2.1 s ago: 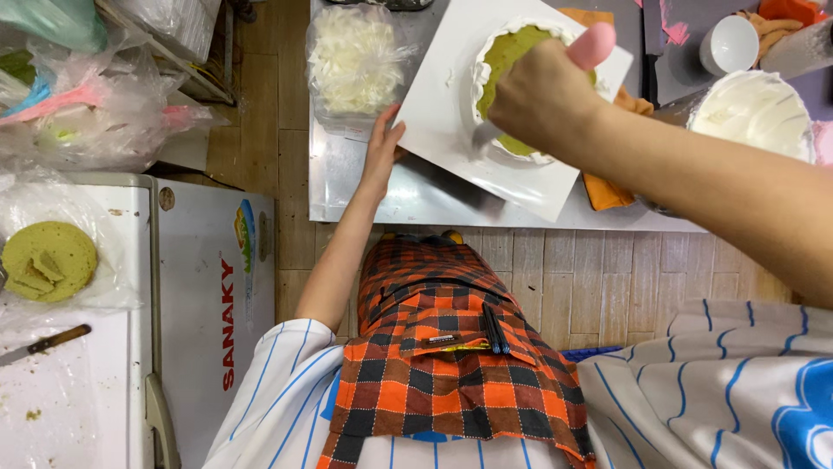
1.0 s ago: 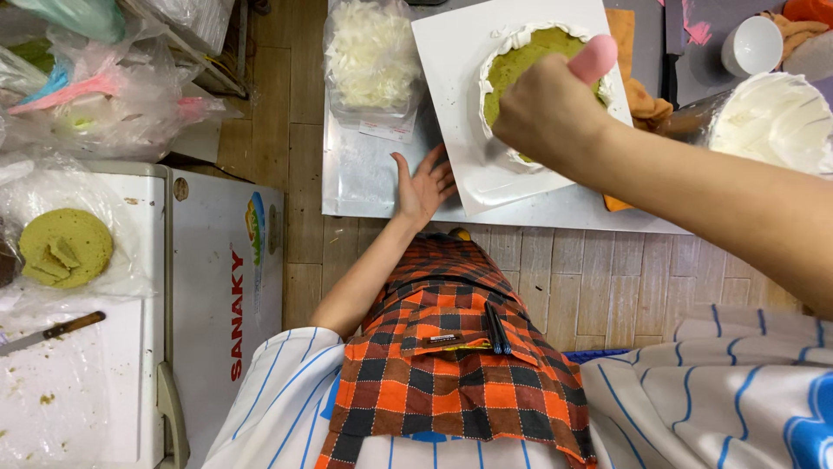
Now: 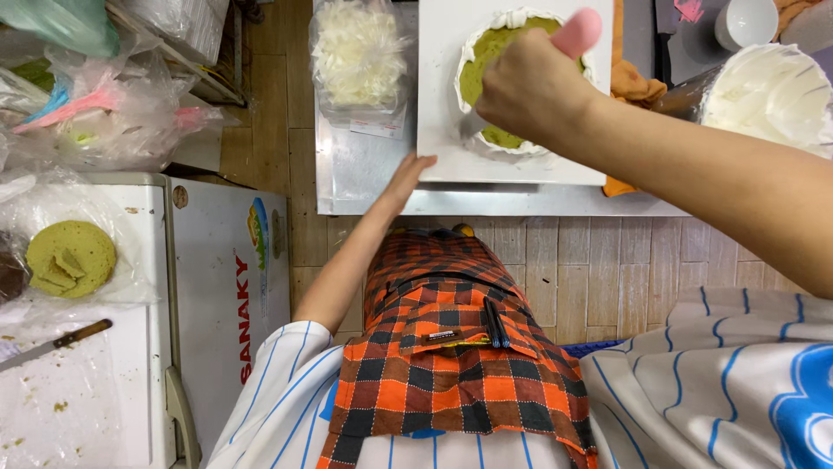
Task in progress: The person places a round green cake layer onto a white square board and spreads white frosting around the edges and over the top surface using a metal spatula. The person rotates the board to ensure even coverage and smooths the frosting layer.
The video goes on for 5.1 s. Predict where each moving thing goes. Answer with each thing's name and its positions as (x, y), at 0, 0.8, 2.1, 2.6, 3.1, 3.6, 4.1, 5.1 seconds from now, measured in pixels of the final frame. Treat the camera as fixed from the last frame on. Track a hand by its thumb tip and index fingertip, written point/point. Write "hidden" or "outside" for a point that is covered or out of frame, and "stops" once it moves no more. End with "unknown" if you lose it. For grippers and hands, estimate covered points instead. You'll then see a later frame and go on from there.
round cake on white square board: (517, 85) (509, 86) (470, 70) (451, 68) (468, 66) (557, 81) stops
metal icing spatula with pink handle: (501, 107) (485, 116) (709, 285) (704, 248) outside outside outside outside
steel mixing bowl of white frosting: (758, 107) (758, 107) (758, 107) (758, 107) (758, 107) (758, 107) (776, 155) (802, 141)
left hand: (434, 156)/(423, 148) (478, 188)/(475, 176) (406, 156)/(417, 154) (400, 164)/(405, 155) (423, 170)/(390, 145) (683, 218)/(702, 167) (705, 193)/(697, 164) (707, 195)/(696, 168)
right hand: (529, 96)/(539, 95) (508, 97)/(518, 95) (681, 332)/(703, 311) (703, 276)/(695, 269) outside outside outside outside

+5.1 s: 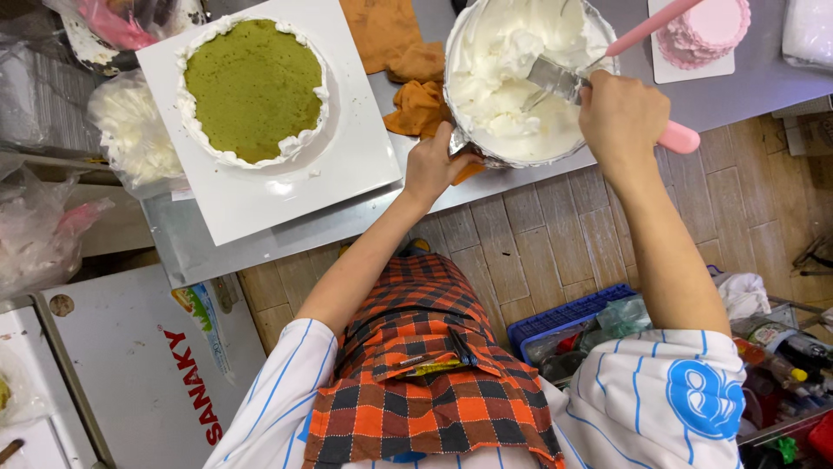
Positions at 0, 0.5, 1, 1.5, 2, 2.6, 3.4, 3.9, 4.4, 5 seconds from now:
round cake on white square board: (260, 104) (260, 104) (260, 104) (260, 104) (292, 133) (297, 132) (285, 123) (286, 121) (304, 125) (310, 126)
metal icing spatula with pink handle: (575, 87) (591, 92) (557, 187) (418, 247) (302, 140) (325, 149) (581, 109) (534, 118) (345, 172) (352, 184)
left hand: (480, 159)/(451, 138) (482, 162)/(456, 137) (475, 160)/(462, 143) (358, 228)/(355, 208) (233, 201)/(208, 186) (231, 192)/(211, 178) (220, 185)/(201, 166) (221, 186)/(206, 171) (233, 182)/(218, 165) (234, 178)/(223, 164)
right hand: (587, 91)/(597, 95) (604, 97)/(607, 91) (583, 196)/(575, 186) (452, 266)/(430, 239) (341, 169)/(322, 149) (359, 177)/(350, 160) (595, 148)/(592, 128) (540, 111)/(528, 112) (373, 204)/(362, 178) (370, 219)/(367, 195)

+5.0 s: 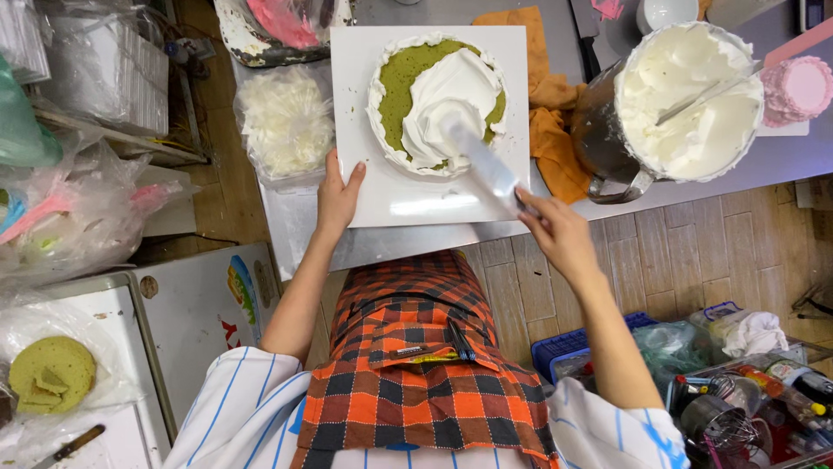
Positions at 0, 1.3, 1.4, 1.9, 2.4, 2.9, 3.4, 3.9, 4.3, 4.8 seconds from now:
metal icing spatula with pink handle: (505, 185) (527, 174) (510, 174) (486, 174) (468, 197) (443, 148) (465, 168) (537, 186) (536, 194) (518, 209)
left hand: (361, 163)/(345, 148) (287, 192)/(327, 175) (298, 185)/(330, 172) (346, 214)/(352, 192) (371, 234)/(373, 209) (377, 240)/(379, 212) (374, 241)/(379, 211) (407, 262)/(405, 231) (281, 184)/(340, 173) (325, 191)/(385, 190)
right hand: (520, 221)/(520, 198) (538, 209)/(538, 189) (522, 211)/(524, 191) (495, 207)/(499, 187) (492, 215)/(488, 192) (465, 173)/(463, 153) (493, 191)/(487, 174) (552, 217)/(556, 195) (545, 230)/(551, 210) (540, 244)/(547, 226)

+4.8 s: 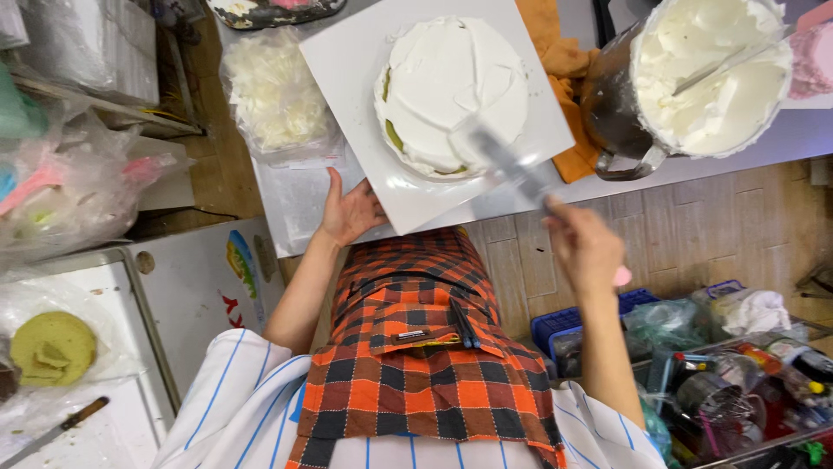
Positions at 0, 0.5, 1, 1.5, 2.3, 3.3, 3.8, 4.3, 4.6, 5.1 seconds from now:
round cake on white square board: (445, 99) (446, 93) (439, 83) (436, 80) (426, 95) (439, 97) (427, 84) (427, 100) (440, 87) (423, 87)
metal icing spatula with pink handle: (527, 184) (524, 193) (522, 181) (494, 180) (509, 166) (508, 161) (489, 153) (484, 176) (497, 164) (482, 160)
left hand: (325, 166)/(388, 165) (310, 173)/(373, 164) (305, 176)/(371, 169) (299, 172)/(366, 160) (312, 178)/(374, 169) (339, 170)/(400, 167) (338, 163)/(390, 160) (343, 159)/(400, 157) (303, 142)/(363, 134) (288, 145)/(351, 131)
right hand: (550, 220)/(557, 201) (543, 220)/(554, 200) (532, 220)/(540, 202) (520, 203)/(527, 182) (515, 198)/(520, 178) (522, 193)/(532, 173) (501, 186)/(510, 163) (498, 206)/(507, 184) (508, 199)/(518, 177) (494, 193)/(503, 171)

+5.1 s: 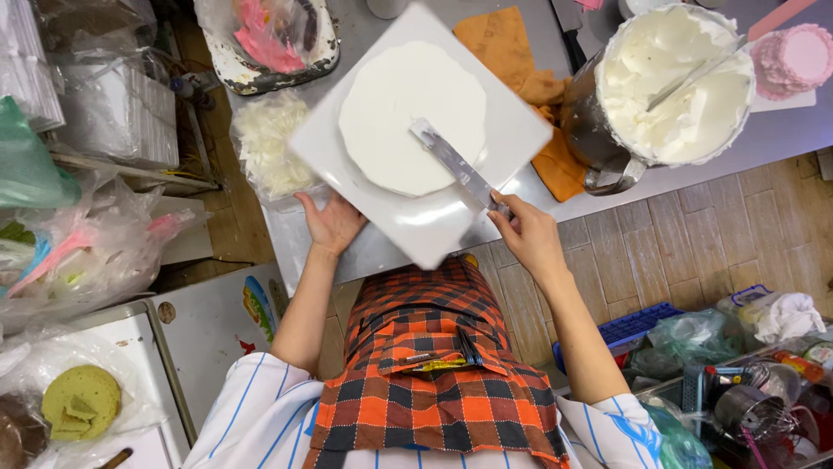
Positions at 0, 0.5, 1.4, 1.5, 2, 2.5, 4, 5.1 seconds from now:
round cake on white square board: (416, 126) (425, 138) (430, 123) (423, 120) (394, 120) (392, 120) (444, 134) (444, 148)
metal icing spatula with pink handle: (475, 186) (468, 216) (470, 190) (596, 134) (629, 259) (667, 161) (390, 147) (392, 181)
left hand: (300, 192)/(356, 173) (308, 187)/(369, 175) (327, 216)/(382, 204) (322, 214)/(380, 201) (347, 205)/(388, 197) (326, 221)/(375, 203) (343, 226)/(399, 204) (350, 240)/(404, 210)
right hand: (490, 215)/(496, 193) (485, 244)/(489, 222) (488, 211)/(483, 195) (585, 167)/(601, 145) (619, 300)/(635, 275) (673, 173)/(700, 156) (405, 122)/(401, 114) (415, 166)/(421, 164)

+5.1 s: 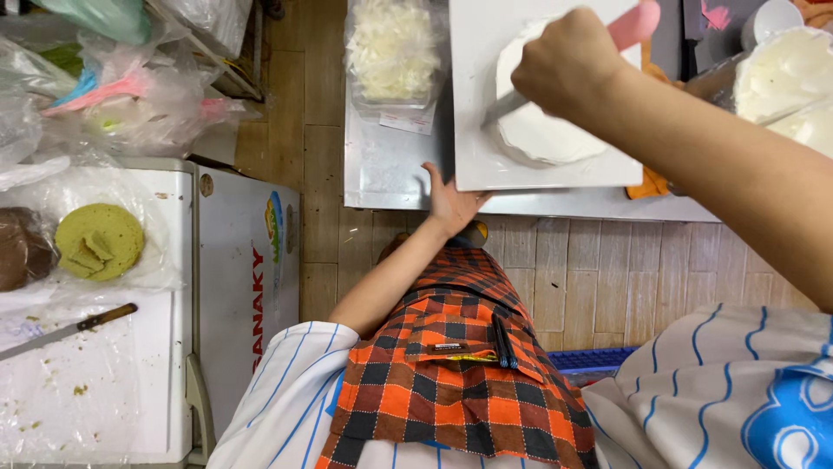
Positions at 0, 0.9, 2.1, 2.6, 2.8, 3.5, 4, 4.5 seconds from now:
round cake on white square board: (547, 98) (544, 98) (545, 89) (548, 81) (541, 74) (545, 81) (538, 83) (532, 85)
metal icing spatula with pink handle: (518, 98) (505, 82) (522, 78) (522, 75) (530, 94) (534, 131) (527, 119) (527, 108)
left hand: (417, 162)/(473, 153) (406, 154)/(462, 136) (404, 154)/(460, 140) (434, 161)/(487, 158) (425, 146)/(482, 146) (372, 125)/(429, 100) (380, 128)/(440, 115) (378, 132)/(439, 116)
right hand: (552, 88)/(559, 88) (548, 64)/(555, 68) (570, 55)/(576, 59) (565, 59)/(570, 59) (577, 69)/(588, 73) (579, 112)/(583, 116) (562, 100)/(564, 103) (570, 86)/(574, 86)

